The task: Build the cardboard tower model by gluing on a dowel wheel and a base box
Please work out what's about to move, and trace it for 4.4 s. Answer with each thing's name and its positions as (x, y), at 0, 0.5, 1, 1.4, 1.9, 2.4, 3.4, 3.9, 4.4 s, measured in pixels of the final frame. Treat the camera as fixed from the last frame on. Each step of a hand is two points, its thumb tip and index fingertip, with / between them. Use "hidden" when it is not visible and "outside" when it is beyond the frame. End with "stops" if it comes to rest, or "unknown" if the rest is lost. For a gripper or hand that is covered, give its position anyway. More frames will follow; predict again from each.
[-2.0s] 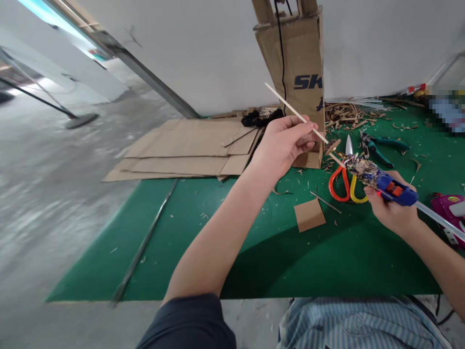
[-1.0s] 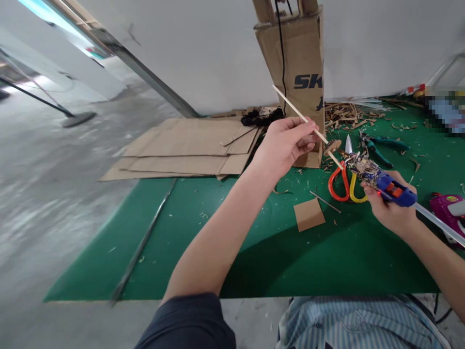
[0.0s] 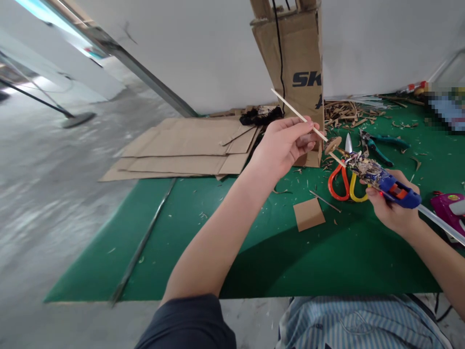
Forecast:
wooden dowel with cardboard wheel: (310, 128) (313, 129) (312, 130) (313, 130) (320, 133) (318, 133) (318, 135) (318, 135) (323, 135)
blue hot glue gun: (388, 184) (393, 172) (391, 172) (393, 171) (400, 167) stops
left hand: (318, 124)/(314, 124) (314, 126)/(314, 122) (314, 126)/(313, 121) (313, 123)/(312, 122) (313, 128)/(314, 124) (313, 133)/(313, 123) (316, 137)/(315, 126) stops
right hand: (361, 191)/(369, 182) (376, 178)/(373, 191) (373, 177)/(373, 192) (376, 177)/(376, 196) (385, 171)/(384, 191) (386, 172)/(385, 192) (385, 174)/(384, 192) (385, 172)/(380, 191) (386, 170)/(379, 185)

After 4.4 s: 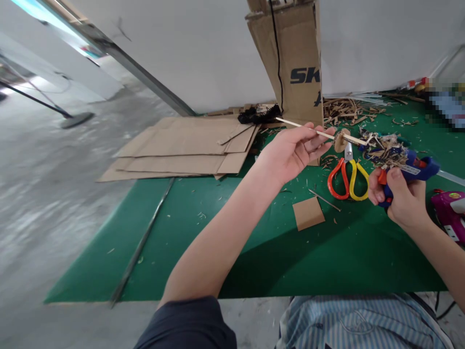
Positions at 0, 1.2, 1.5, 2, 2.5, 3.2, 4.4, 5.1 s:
wooden dowel with cardboard wheel: (322, 133) (322, 136) (322, 136) (323, 134) (324, 136) (324, 137) (299, 99) (296, 90)
blue hot glue gun: (403, 164) (403, 164) (403, 163) (404, 164) (403, 164) (407, 165) (394, 171) (391, 171)
left hand: (316, 134)/(317, 123) (318, 135)/(318, 126) (318, 135)/(318, 127) (317, 135)/(315, 127) (318, 136)/(318, 127) (319, 136)/(321, 124) (307, 116)/(305, 91) (308, 115)/(309, 94)
right hand: (387, 168)/(379, 183) (388, 168)/(387, 192) (388, 169)/(387, 192) (389, 168)/(382, 191) (387, 169)/(386, 192) (390, 172)/(383, 190) (380, 176)/(375, 195) (375, 174)/(376, 193)

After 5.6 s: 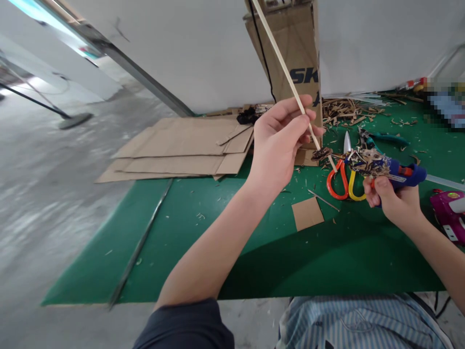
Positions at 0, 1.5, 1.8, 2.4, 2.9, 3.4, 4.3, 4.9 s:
left hand: (307, 116)/(312, 103) (318, 112)/(312, 105) (315, 112)/(312, 106) (317, 111)/(311, 105) (321, 111)/(311, 106) (320, 112)/(310, 108) (321, 112)/(308, 111) (322, 111)/(306, 111)
right hand: (373, 176)/(377, 196) (365, 180)/(369, 196) (367, 178)/(369, 191) (364, 181)/(368, 195) (364, 181)/(368, 195) (363, 180)/(366, 192) (362, 181)/(368, 194) (362, 182)/(369, 195)

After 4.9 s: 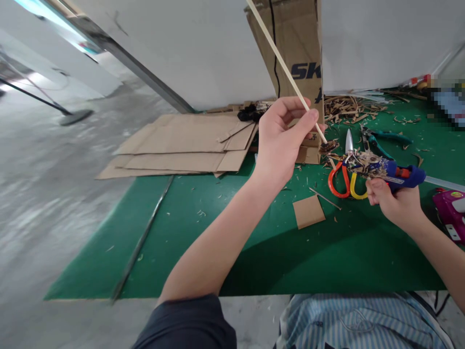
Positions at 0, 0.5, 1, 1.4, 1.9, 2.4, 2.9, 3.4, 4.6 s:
wooden dowel with cardboard wheel: (296, 87) (295, 88) (294, 87) (294, 87) (291, 86) (254, 74) (262, 89) (295, 108) (304, 129)
blue hot glue gun: (389, 172) (389, 171) (389, 170) (389, 170) (385, 176) (396, 153) (391, 147) (393, 147) (420, 159)
left hand: (325, 107)/(309, 107) (325, 108)/(307, 107) (325, 105)/(306, 108) (326, 106)/(306, 109) (325, 104)/(303, 111) (293, 77)/(272, 100) (271, 75)/(265, 98) (298, 100)/(291, 109) (316, 124)/(306, 134)
right hand: (365, 181)/(371, 194) (366, 178)/(372, 192) (367, 176)/(372, 192) (366, 177)/(372, 190) (360, 182)/(368, 191) (383, 157)/(391, 154) (396, 157)/(399, 143) (404, 156)/(402, 143) (353, 169)/(378, 131)

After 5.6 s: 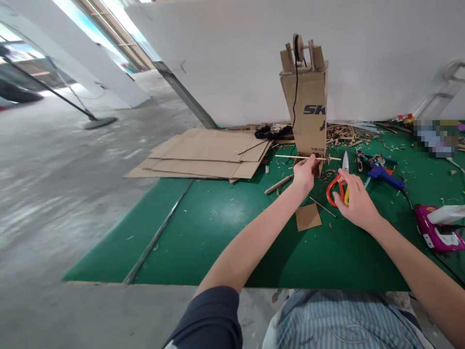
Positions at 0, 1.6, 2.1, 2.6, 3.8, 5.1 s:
wooden dowel with cardboard wheel: (308, 157) (310, 171) (332, 150) (342, 125) (315, 63) (305, 67)
left hand: (318, 153)/(314, 158) (330, 174)/(323, 173) (307, 151)/(295, 135) (312, 117)/(312, 123) (285, 73)/(281, 69) (253, 88)/(246, 77)
right hand: (336, 193)/(334, 170) (337, 175)/(333, 175) (359, 151)/(349, 154) (361, 128)/(355, 119) (318, 223)/(308, 212) (328, 200)/(328, 189)

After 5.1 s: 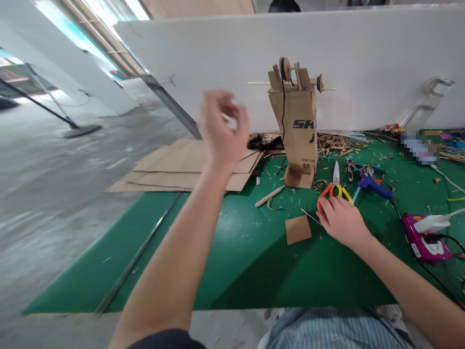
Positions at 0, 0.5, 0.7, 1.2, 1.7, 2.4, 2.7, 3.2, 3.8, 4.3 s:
folded cardboard strip: (299, 177) (301, 178) (300, 181) (301, 184) (297, 191) (303, 196) (303, 195) (310, 181) (311, 185) (305, 182)
short thin stick: (312, 217) (312, 217) (312, 217) (314, 218) (322, 203) (327, 195) (327, 197) (332, 198) (321, 204) (318, 198)
scissors with orange and yellow handles: (336, 192) (336, 192) (336, 192) (336, 192) (339, 182) stops
left hand: (240, 107)/(234, 97) (289, 176)/(286, 177) (288, 171)/(289, 170) (289, 174)/(286, 174) (293, 178)/(289, 177) (292, 180)/(289, 177) (311, 213)/(308, 211) (307, 183)/(306, 184) (312, 187)/(314, 189) (307, 185)/(309, 183)
right hand: (318, 213)/(318, 202) (325, 211)/(325, 201) (322, 214)/(322, 200) (317, 224)/(319, 220) (329, 202)/(324, 198) (340, 194)/(337, 194) (333, 196)/(331, 196) (340, 194)/(337, 193) (330, 206)/(324, 207) (329, 202)/(324, 203)

